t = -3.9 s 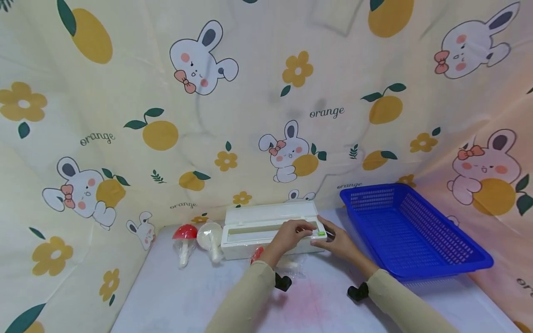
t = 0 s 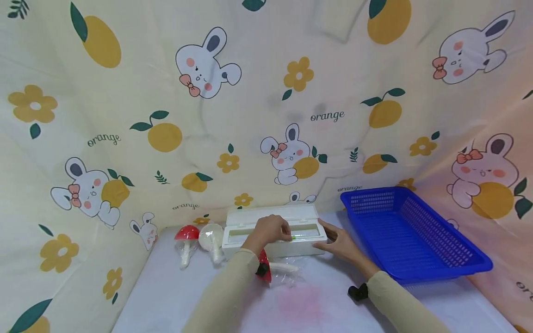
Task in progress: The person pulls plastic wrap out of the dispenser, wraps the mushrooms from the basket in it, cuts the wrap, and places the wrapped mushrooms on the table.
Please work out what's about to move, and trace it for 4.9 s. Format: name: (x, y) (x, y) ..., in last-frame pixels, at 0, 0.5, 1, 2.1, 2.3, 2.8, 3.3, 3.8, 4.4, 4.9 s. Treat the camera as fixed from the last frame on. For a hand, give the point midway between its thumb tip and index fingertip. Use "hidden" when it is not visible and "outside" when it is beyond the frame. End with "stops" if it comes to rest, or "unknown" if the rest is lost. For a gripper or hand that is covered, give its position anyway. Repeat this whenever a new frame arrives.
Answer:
red-capped toy mushroom: (272, 268) (272, 268) (272, 268) (272, 268) (272, 268) (272, 268) (272, 268) (272, 268) (272, 268) (261, 292)
green sliding cutter tab: (292, 237) (276, 239) (250, 241) (230, 242) stops
sheet of clear plastic wrap: (285, 262) (285, 262) (285, 262) (285, 262) (285, 262) (279, 262) (267, 271) (268, 279) (264, 288) (266, 289)
left hand: (295, 239) (278, 241) (252, 242) (234, 243) (242, 243) (245, 246) (242, 253) (236, 263) (239, 283) (249, 289)
right hand: (321, 231) (321, 231) (321, 231) (321, 231) (321, 231) (321, 237) (318, 246) (312, 268) (302, 299) (301, 302)

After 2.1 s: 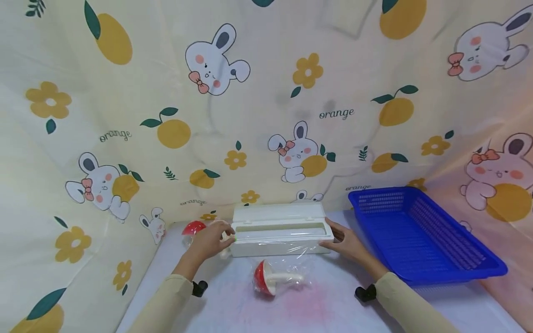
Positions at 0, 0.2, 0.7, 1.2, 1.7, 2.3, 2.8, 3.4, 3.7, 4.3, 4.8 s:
red-capped toy mushroom: (273, 278) (273, 278) (273, 278) (273, 278) (273, 278) (273, 278) (267, 289) (271, 282) (271, 279) (269, 278) (272, 271)
sheet of clear plastic wrap: (285, 262) (285, 262) (286, 261) (277, 270) (277, 278) (273, 287) (275, 288) (276, 284) (275, 282) (272, 279) (275, 273)
left hand: (240, 240) (248, 240) (251, 244) (248, 250) (242, 260) (245, 280) (254, 285) (264, 273) (265, 269) (265, 264) (264, 260)
right hand: (328, 230) (328, 230) (328, 236) (324, 245) (318, 267) (308, 297) (306, 300) (292, 282) (293, 281) (293, 276) (294, 277)

